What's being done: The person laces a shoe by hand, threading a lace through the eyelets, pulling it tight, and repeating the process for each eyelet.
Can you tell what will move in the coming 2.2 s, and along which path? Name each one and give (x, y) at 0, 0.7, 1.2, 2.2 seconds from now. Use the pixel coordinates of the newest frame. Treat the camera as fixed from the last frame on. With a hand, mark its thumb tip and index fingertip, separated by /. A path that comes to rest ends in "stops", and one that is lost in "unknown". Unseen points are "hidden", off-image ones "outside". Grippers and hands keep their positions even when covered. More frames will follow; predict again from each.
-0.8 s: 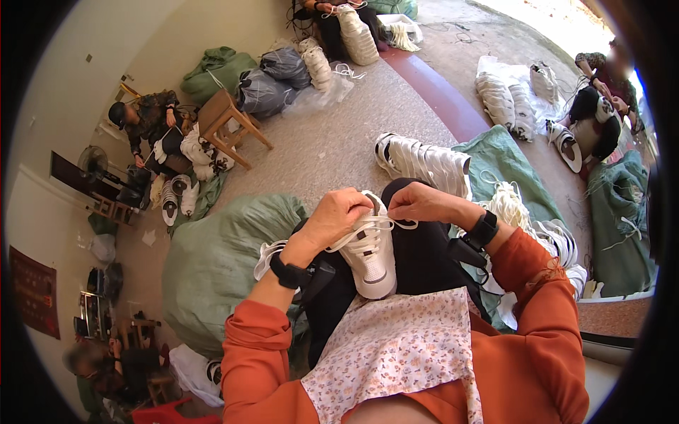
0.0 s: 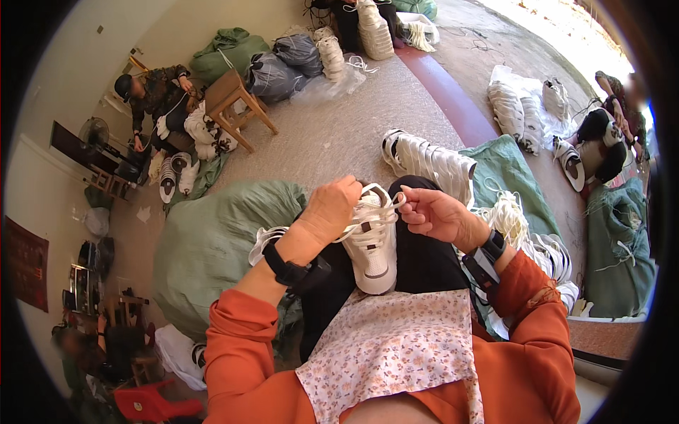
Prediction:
white shoelace: (373, 213) (363, 216) (364, 218) (368, 228)
left hand: (355, 198)/(355, 197) (317, 211)/(322, 201) (328, 216)/(339, 208) (377, 208)/(378, 203)
right hand: (406, 188)/(403, 200) (391, 208)/(386, 200) (400, 209)/(399, 205) (393, 208)/(396, 202)

